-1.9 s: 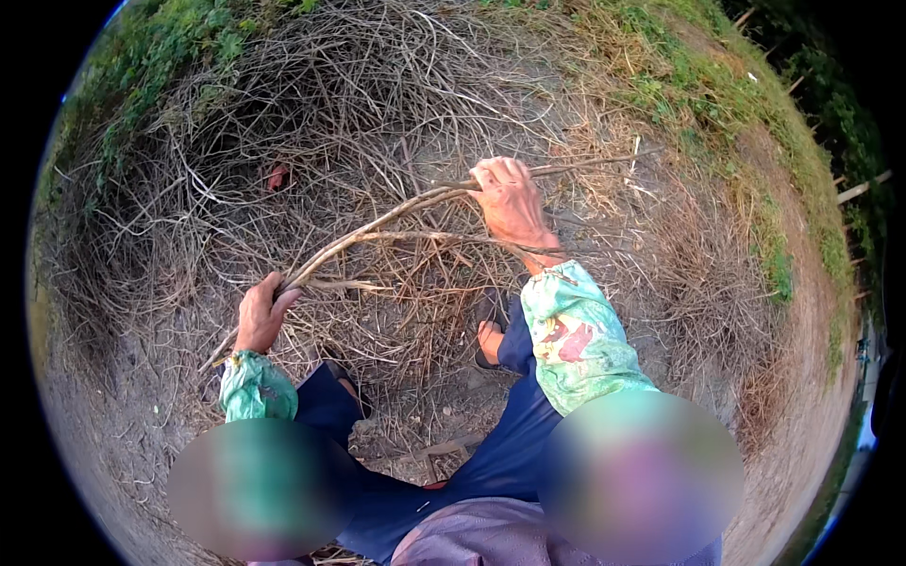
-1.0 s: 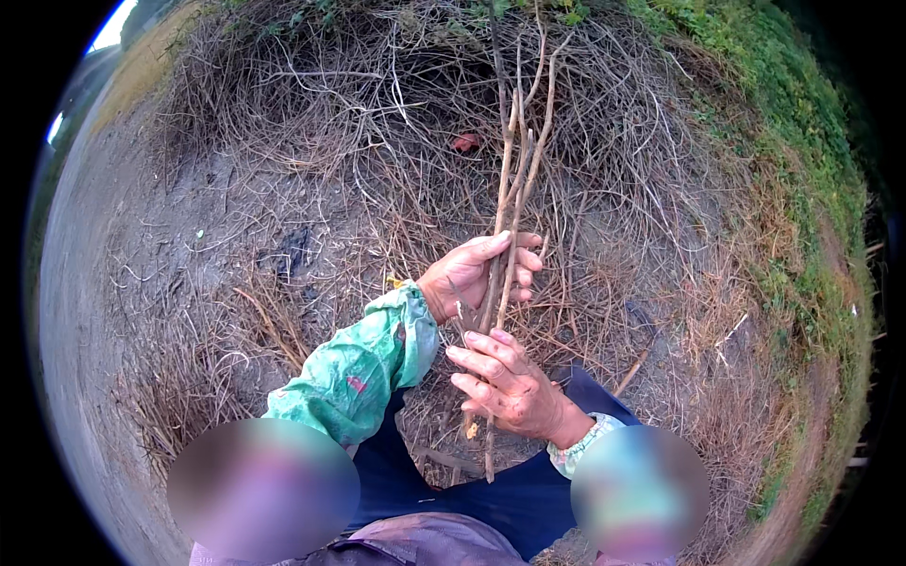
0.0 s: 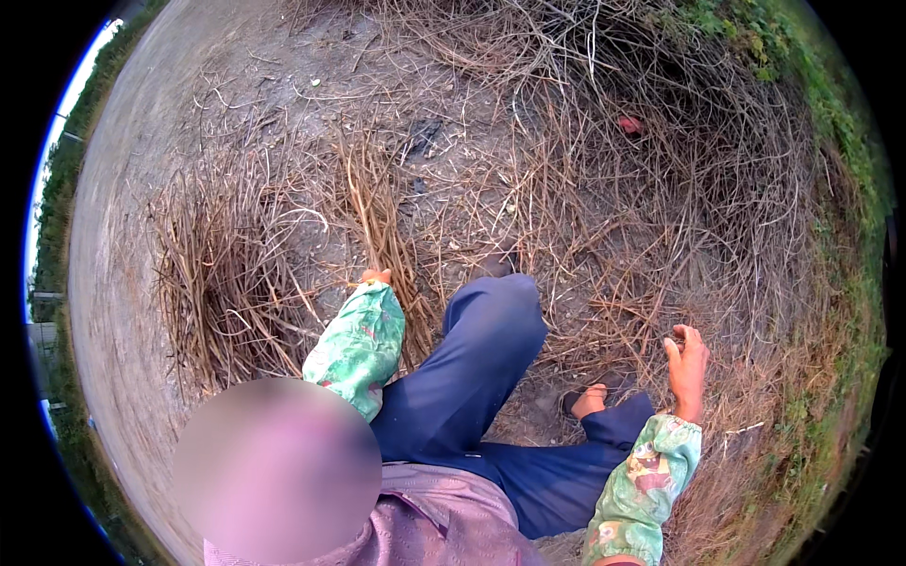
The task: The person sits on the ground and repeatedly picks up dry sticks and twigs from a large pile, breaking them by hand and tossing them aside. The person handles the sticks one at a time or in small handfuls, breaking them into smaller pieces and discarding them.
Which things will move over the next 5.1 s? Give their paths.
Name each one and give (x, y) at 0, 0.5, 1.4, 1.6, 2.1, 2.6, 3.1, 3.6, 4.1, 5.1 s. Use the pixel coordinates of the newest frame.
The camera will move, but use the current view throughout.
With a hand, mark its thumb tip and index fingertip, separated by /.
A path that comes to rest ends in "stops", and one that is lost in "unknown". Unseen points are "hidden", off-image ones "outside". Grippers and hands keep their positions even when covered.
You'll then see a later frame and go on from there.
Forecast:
bundle of thick dry sticks: hidden hidden (678, 314) (702, 317) (767, 391) (713, 253) (755, 350) (700, 270) (677, 234) (645, 184)
left hand: (402, 269)/(395, 277) (575, 68)/(576, 55) (679, 201)/(680, 201) (681, 192)/(683, 195) (679, 297)/(680, 268) (715, 322)/(719, 299) (676, 249)/(684, 229) (727, 283)/(727, 266) (698, 181)/(698, 178) (662, 150)/(670, 161)
right hand: (680, 349)/(688, 336) (635, 371)/(640, 378) (658, 335)/(656, 345) (692, 344)/(689, 354) (748, 440)/(738, 452) (686, 357)/(686, 354) (734, 383)/(737, 392) (685, 353)/(682, 356) (716, 336)/(712, 337) (653, 328)/(665, 310)

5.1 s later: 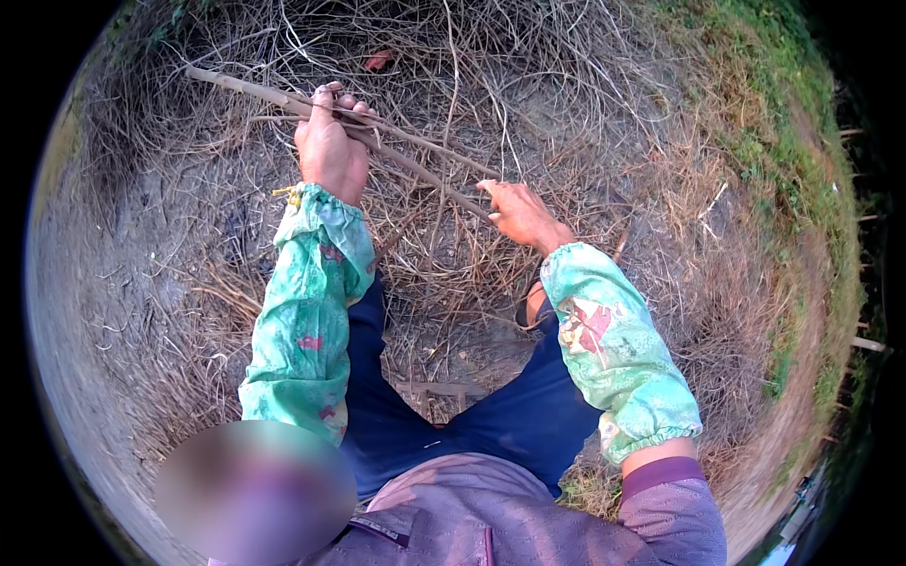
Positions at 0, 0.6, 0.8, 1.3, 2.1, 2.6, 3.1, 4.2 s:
bundle of thick dry sticks: (347, 125) (264, 134) (364, 124) (278, 140) (286, 141) (420, 186) (381, 174) (423, 184)
crooked dry stick: hidden hidden hidden (446, 185) (470, 170) (440, 227) (411, 265) hidden
left hand: (319, 90)/(337, 88) (237, 83)/(247, 78) (384, 98)/(395, 87) (280, 107)/(292, 98) (299, 116)/(307, 110) (437, 147)/(441, 159) (390, 199)/(396, 192) (425, 198)/(399, 174)
right hand: (491, 217)/(489, 191) (551, 136)/(545, 145) (530, 95)/(522, 116) (463, 191)/(474, 187) (494, 200)/(488, 191) (475, 263)/(462, 236) (427, 355)/(410, 342) (527, 185)/(524, 172)

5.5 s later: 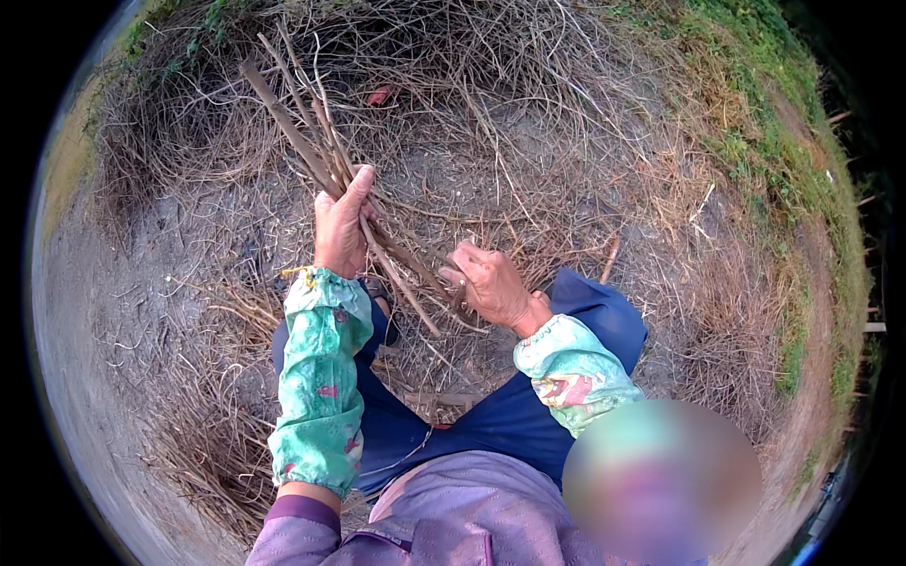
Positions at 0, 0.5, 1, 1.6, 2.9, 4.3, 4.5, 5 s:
bundle of thick dry sticks: (347, 198) (316, 179) (323, 172) (315, 159) (247, 173) (285, 135) (397, 160) (355, 163)
thin forked twigs: (493, 149) (493, 149) (482, 148) (542, 117) hidden hidden hidden hidden
long curved stick: hidden (426, 199) (426, 199) (426, 199) (426, 199) (574, 128) (485, 189) (507, 131)
left hand: (365, 171)/(364, 173) (323, 157)/(325, 159) (339, 161)/(340, 168) (331, 143)/(335, 145) (262, 151)/(266, 152) (309, 129)/(299, 130) (407, 162)/(403, 150) (361, 175)/(361, 161)
right hand: (446, 266)/(457, 261) (496, 179)/(508, 175) (495, 183)/(501, 190) (576, 169)/(576, 182) (481, 236)/(483, 230) (577, 157)/(585, 161) (509, 194)/(515, 191) (575, 164)/(583, 164)

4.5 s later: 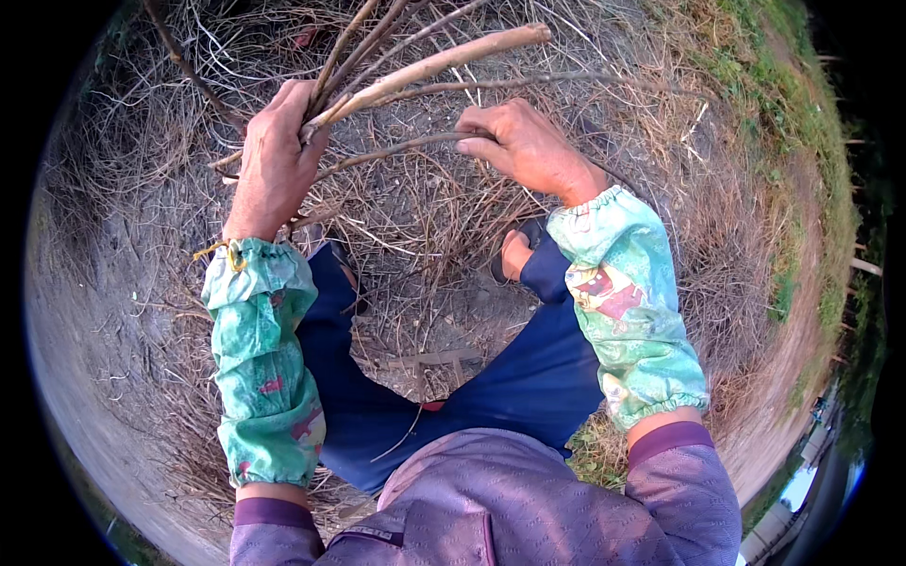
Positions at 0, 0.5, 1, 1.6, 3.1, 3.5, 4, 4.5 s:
bundle of thick dry sticks: (309, 125) (263, 138) (239, 136) (246, 121) (226, 174) (236, 175) (220, 166) (265, 108)
long curved stick: (439, 137) (464, 53) (450, 7) (416, 20) hidden hidden hidden hidden
handful of thin brown twigs: hidden hidden hidden (460, 208) (460, 208) (480, 184) (520, 197) (762, 263)
left hand: (322, 123)/(315, 109) (273, 151)/(270, 132) (263, 141)/(260, 143) (274, 117)/(272, 106) (226, 135)/(224, 127) (236, 146)/(236, 139) (233, 132)/(235, 126) (302, 98)/(299, 96)
right hand: (474, 139)/(482, 132) (563, 90)/(574, 90) (569, 44)/(597, 37) (613, 43)/(617, 49) (492, 171)/(493, 182) (504, 163)/(504, 172) (525, 192)/(524, 191) (698, 216)/(701, 212)

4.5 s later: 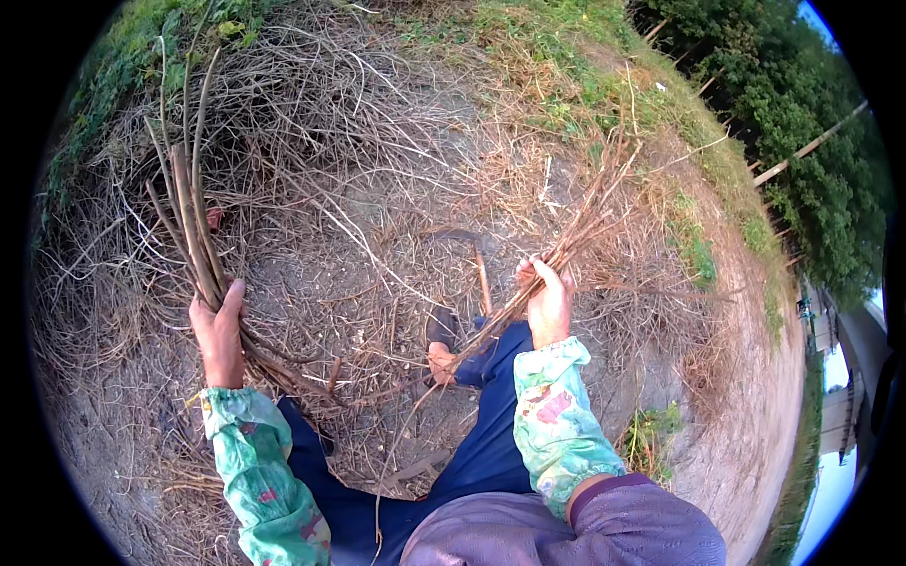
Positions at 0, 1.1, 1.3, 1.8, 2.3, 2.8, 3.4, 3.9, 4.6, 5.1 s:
bundle of thick dry sticks: (215, 290) (209, 285) (205, 287) (231, 283) (218, 293) (100, 482) (233, 484) (229, 484) hidden hidden
handful of thin brown twigs: (549, 266) (506, 76) (720, 205) (668, 302) hidden hidden hidden hidden hidden hidden
right hand: (541, 261)/(543, 256) outside (642, 146)/(637, 150) (659, 301)/(669, 306) (467, 287)/(465, 284) (426, 316)/(424, 308) (441, 307)/(439, 302) (411, 319)/(407, 308) (405, 338)/(397, 324) (397, 331)/(386, 319)

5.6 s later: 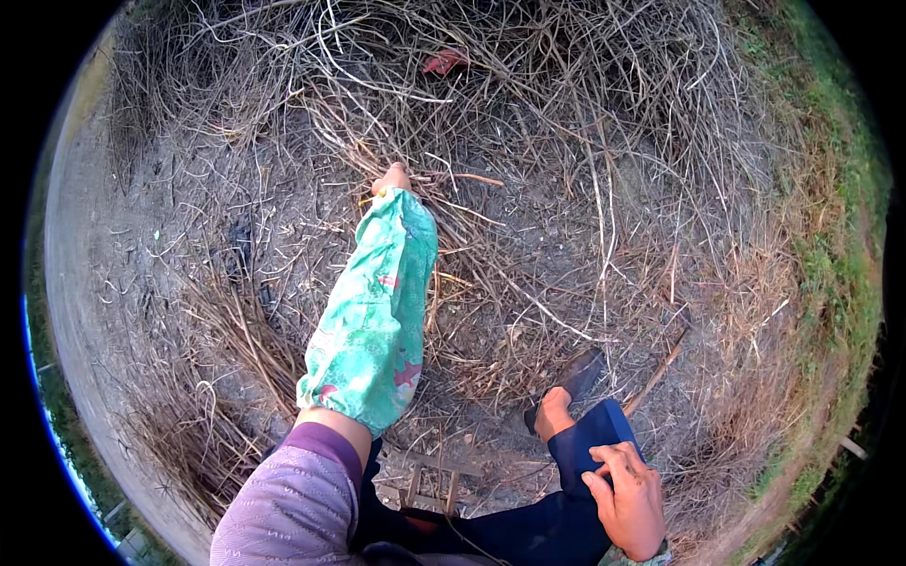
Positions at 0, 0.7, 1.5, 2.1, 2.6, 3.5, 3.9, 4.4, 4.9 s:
handful of branching twigs: (399, 177) (818, 351) (644, 466) (611, 486) (467, 412) hidden hidden hidden hidden
long thin pale twig: hidden hidden hidden (792, 354) (712, 377) (774, 392) (686, 384) (760, 401) hidden
left hand: (401, 171)/(392, 181) (794, 364)/(801, 331) (597, 486)/(609, 465) (558, 512)/(583, 493) (493, 412)/(500, 407) (501, 292)/(480, 229) (405, 318)/(406, 268) (425, 355)/(434, 303) (366, 357)/(387, 325)
right hand: (591, 476)/(598, 451) (733, 426)/(741, 416) (744, 330)/(712, 321) (789, 390)/(766, 355) (835, 434)/(838, 430) (751, 406)/(747, 410) (643, 402)/(651, 404) (693, 405)/(692, 404) (523, 310)/(519, 298)

